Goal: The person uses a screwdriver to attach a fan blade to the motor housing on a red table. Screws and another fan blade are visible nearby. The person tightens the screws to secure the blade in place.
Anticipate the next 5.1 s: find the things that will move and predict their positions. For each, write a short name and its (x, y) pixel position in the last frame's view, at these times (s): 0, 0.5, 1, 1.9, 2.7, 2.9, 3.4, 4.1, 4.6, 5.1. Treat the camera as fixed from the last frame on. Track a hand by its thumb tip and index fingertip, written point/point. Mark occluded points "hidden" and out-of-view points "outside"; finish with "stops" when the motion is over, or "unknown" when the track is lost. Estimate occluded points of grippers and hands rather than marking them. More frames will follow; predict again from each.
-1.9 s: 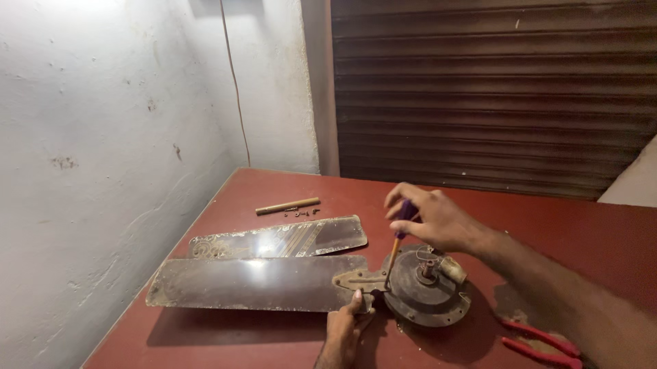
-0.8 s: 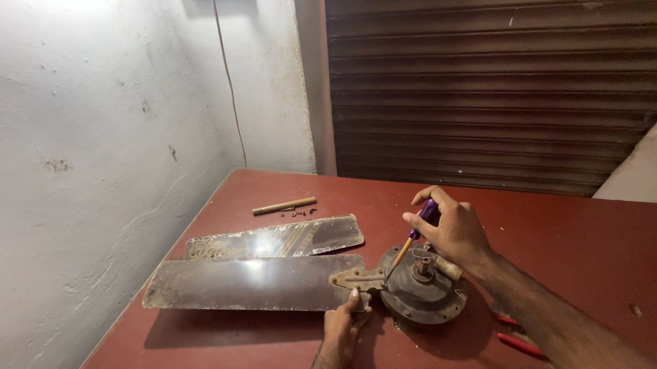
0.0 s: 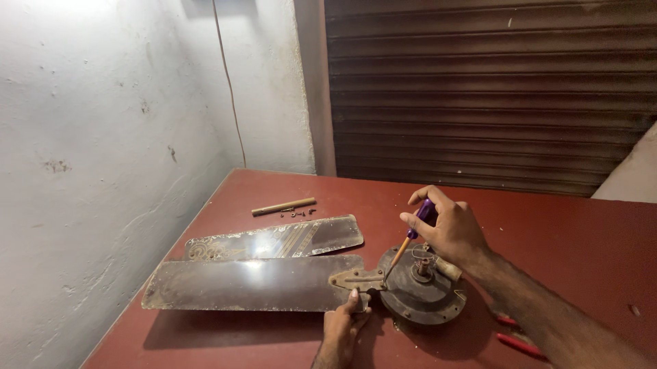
purple-handled screwdriver: (411, 237) (411, 236) (405, 238) (388, 239) (396, 243) (390, 241) (389, 243) (394, 235) (391, 243) (389, 235)
right hand: (406, 217)/(415, 205) (406, 216)/(414, 203) (407, 202)/(401, 210) (396, 197)/(392, 209) (406, 193)/(409, 214) (398, 194)/(395, 211) (401, 194)/(390, 220) (417, 190)/(395, 205) (398, 196)/(400, 217) (407, 190)/(388, 204)

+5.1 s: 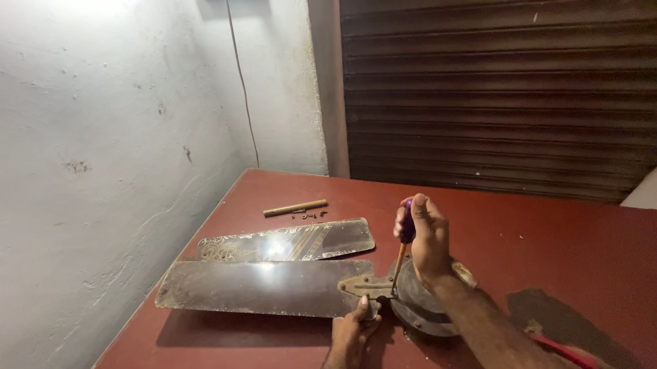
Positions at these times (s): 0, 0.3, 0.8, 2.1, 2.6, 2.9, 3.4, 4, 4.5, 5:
purple-handled screwdriver: (403, 243) (402, 254) (414, 259) outside stops
right hand: (423, 197)/(403, 210) (409, 200)/(414, 231) (398, 221)/(407, 236) (382, 314)/(390, 307) (388, 297)/(401, 294) (389, 296)/(399, 294) (390, 294)/(400, 295) (390, 289)/(406, 297) (390, 290)/(399, 293) (388, 293)/(402, 293)

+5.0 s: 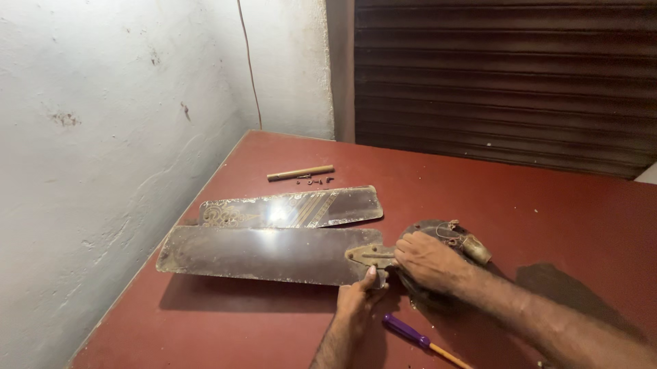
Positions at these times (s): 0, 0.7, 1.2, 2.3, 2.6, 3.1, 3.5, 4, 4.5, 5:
purple-handled screwdriver: (426, 342) (426, 342) (425, 334) (428, 222) (426, 222) (427, 221) (427, 220) (423, 226) stops
left hand: (373, 267)/(381, 268) (372, 268)/(380, 271) (373, 267)/(382, 275) (371, 266)/(380, 274) (372, 267)/(383, 277) (372, 266)/(382, 276) (373, 267)/(382, 276) (372, 267)/(383, 277) (373, 267)/(382, 276) (372, 270)/(380, 282)
right hand: (396, 263)/(410, 263) (396, 281)/(411, 266) (395, 332)/(405, 312) (425, 202)/(449, 195) (423, 200)/(447, 195) (427, 195)/(450, 192) (427, 193)/(451, 191) (420, 199)/(448, 195) (421, 203)/(434, 196) (455, 191)/(435, 195)

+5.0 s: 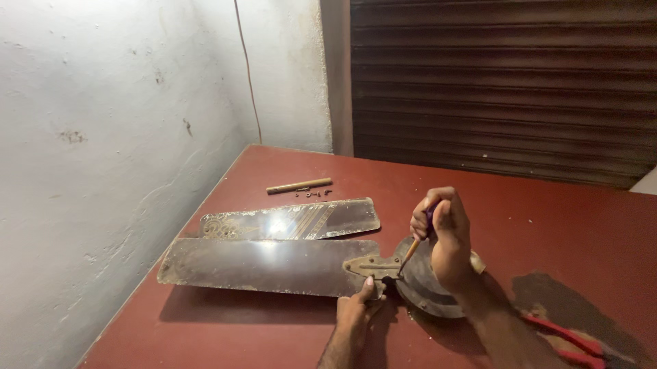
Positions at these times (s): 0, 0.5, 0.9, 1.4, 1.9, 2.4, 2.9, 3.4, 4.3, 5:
purple-handled screwdriver: (418, 239) (412, 234) (410, 228) (414, 231) (411, 232) (410, 229) stops
right hand: (444, 203)/(426, 207) (427, 187)/(425, 202) (427, 181)/(411, 195) (433, 176)/(421, 206) (408, 195)/(410, 196) (413, 197)/(410, 187) (405, 201)/(409, 187) (404, 196)/(405, 184) (408, 197)/(414, 188) (403, 202)/(404, 187)

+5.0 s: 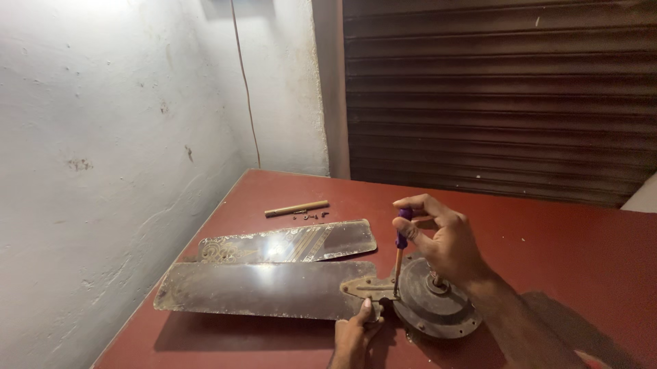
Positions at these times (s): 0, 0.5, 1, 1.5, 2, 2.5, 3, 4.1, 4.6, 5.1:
purple-handled screwdriver: (400, 248) (405, 246) (404, 245) (404, 248) (409, 241) (412, 285) outside outside stops
left hand: (367, 302)/(372, 303) (367, 301)/(374, 305) (366, 301)/(375, 311) (367, 302)/(371, 303) (366, 299)/(374, 306) (367, 301)/(375, 308) (368, 302)/(378, 318) stops
right hand: (396, 224)/(397, 210) (403, 223)/(402, 209) (410, 219)/(400, 203) (399, 228)/(397, 209) (416, 228)/(414, 201) (403, 287)/(392, 263) (396, 367)/(384, 342) (407, 306)/(404, 287) (398, 306)/(398, 289) (399, 304)/(399, 291)

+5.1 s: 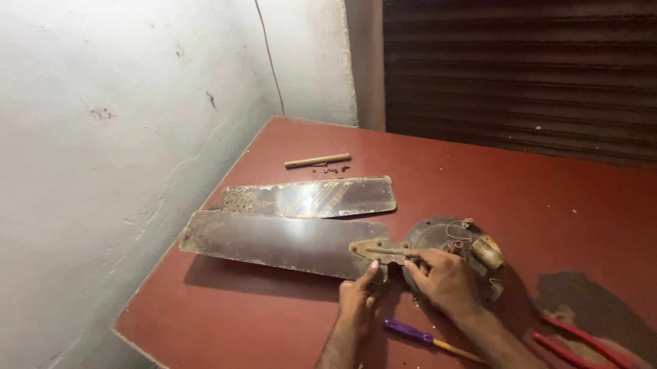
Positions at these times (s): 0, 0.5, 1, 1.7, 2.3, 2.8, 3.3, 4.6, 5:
small dark screw: (406, 258) (407, 247) (390, 247) (383, 261) (376, 263) (376, 244) (398, 204) (353, 222) (353, 222)
small metal washer: hidden hidden (385, 246) (381, 258) (375, 261) (365, 253) hidden hidden hidden
left hand: (374, 264)/(381, 271) (375, 277)/(366, 278) (376, 253)/(398, 255) (375, 264)/(390, 263) (371, 266)/(382, 259) (366, 259)/(364, 246) (363, 225)/(346, 211) (364, 263)/(354, 241) (371, 303)/(368, 281)
right hand: (408, 264)/(409, 251) (409, 258)/(411, 248) (393, 256)/(394, 239) (388, 269)/(392, 251) (383, 271)/(384, 249) (382, 252)/(384, 243) (404, 207)/(408, 202) (408, 305)/(415, 280) (398, 357)/(403, 329)

